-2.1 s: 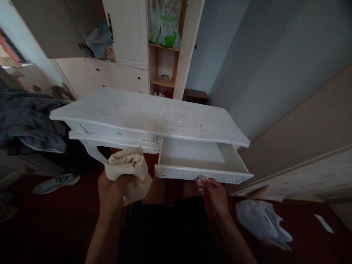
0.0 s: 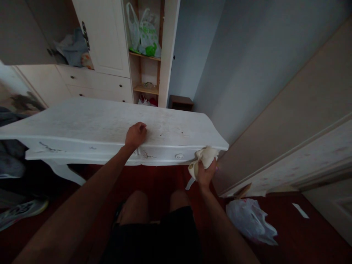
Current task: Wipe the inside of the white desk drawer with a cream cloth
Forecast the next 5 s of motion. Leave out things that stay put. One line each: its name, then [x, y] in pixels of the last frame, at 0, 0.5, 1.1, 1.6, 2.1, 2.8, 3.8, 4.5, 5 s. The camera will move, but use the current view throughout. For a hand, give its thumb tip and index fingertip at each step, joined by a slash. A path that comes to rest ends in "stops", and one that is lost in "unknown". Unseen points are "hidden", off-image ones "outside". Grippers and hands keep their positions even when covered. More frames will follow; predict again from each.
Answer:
cream cloth: hidden [153, 170] [150, 178] [140, 169] [151, 177] [178, 168] [200, 164] [191, 165] [204, 171]
left hand: [146, 129]/[147, 127] [146, 131]/[148, 131] [147, 132]/[149, 133] [149, 136]/[151, 133] stops

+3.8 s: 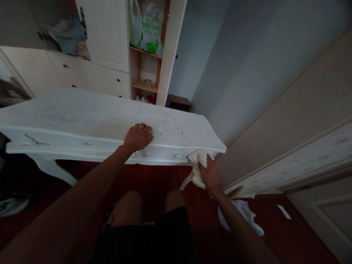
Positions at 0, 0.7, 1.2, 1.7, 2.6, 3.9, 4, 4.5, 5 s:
cream cloth: [198, 166] [189, 167] [201, 172] [191, 166] [184, 118] [188, 129] stops
left hand: [150, 134]/[150, 129] [150, 134]/[150, 130] [151, 134]/[151, 129] [151, 134]/[151, 129] [151, 134]/[151, 130] [136, 112]/[133, 120] stops
right hand: [201, 164]/[206, 154] [194, 170]/[187, 159] [205, 168]/[207, 161] [196, 160]/[199, 155] [192, 125]/[187, 114] [211, 125]/[211, 133] [211, 127]/[210, 134] [212, 129]/[210, 136] [218, 130]/[214, 137]

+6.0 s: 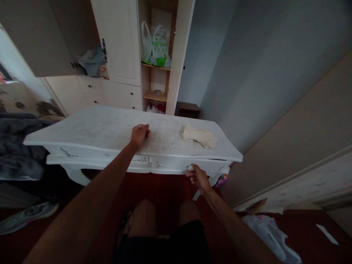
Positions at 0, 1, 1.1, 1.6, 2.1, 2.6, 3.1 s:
cream cloth: [199, 137] [199, 137] [199, 137] [199, 137] [199, 137] [190, 133] [201, 136]
white desk drawer: [189, 166] [195, 190] [196, 193] [194, 198] [190, 198] stops
right hand: [192, 164]/[189, 171] [205, 221]/[198, 233] [204, 228]/[198, 238] [199, 235]/[195, 244] [227, 254]/[218, 245] [196, 140]/[194, 131] [202, 135]/[204, 133]

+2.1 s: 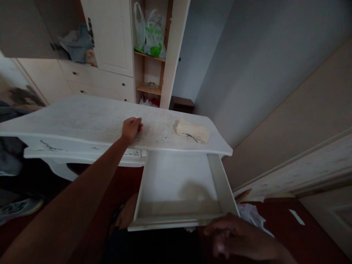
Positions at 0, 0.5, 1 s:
cream cloth: [193, 132] [184, 128] [194, 131]
right hand: [214, 239]/[206, 233] [189, 135]/[188, 126] [195, 130]/[197, 128]

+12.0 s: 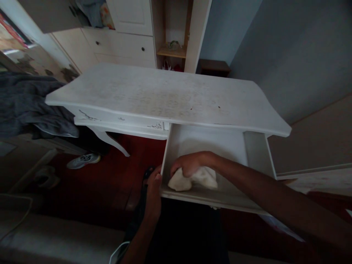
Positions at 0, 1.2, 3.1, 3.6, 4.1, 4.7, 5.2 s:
cream cloth: [193, 178] [197, 172] [222, 169] [189, 151] [143, 155] [137, 145] [156, 157]
white desk drawer: [219, 167] [218, 164] [204, 166] [214, 170] [218, 168] stops
left hand: [160, 173]/[167, 170] [159, 174]/[165, 170] [159, 173]/[161, 171] [156, 175]/[162, 171] [163, 179]/[148, 157] [142, 153]/[137, 145] [161, 167]/[160, 160]
right hand: [188, 175]/[172, 183] [193, 183]/[186, 182] [229, 163]/[225, 159] [194, 145]/[194, 135] [164, 171]/[156, 143] unknown

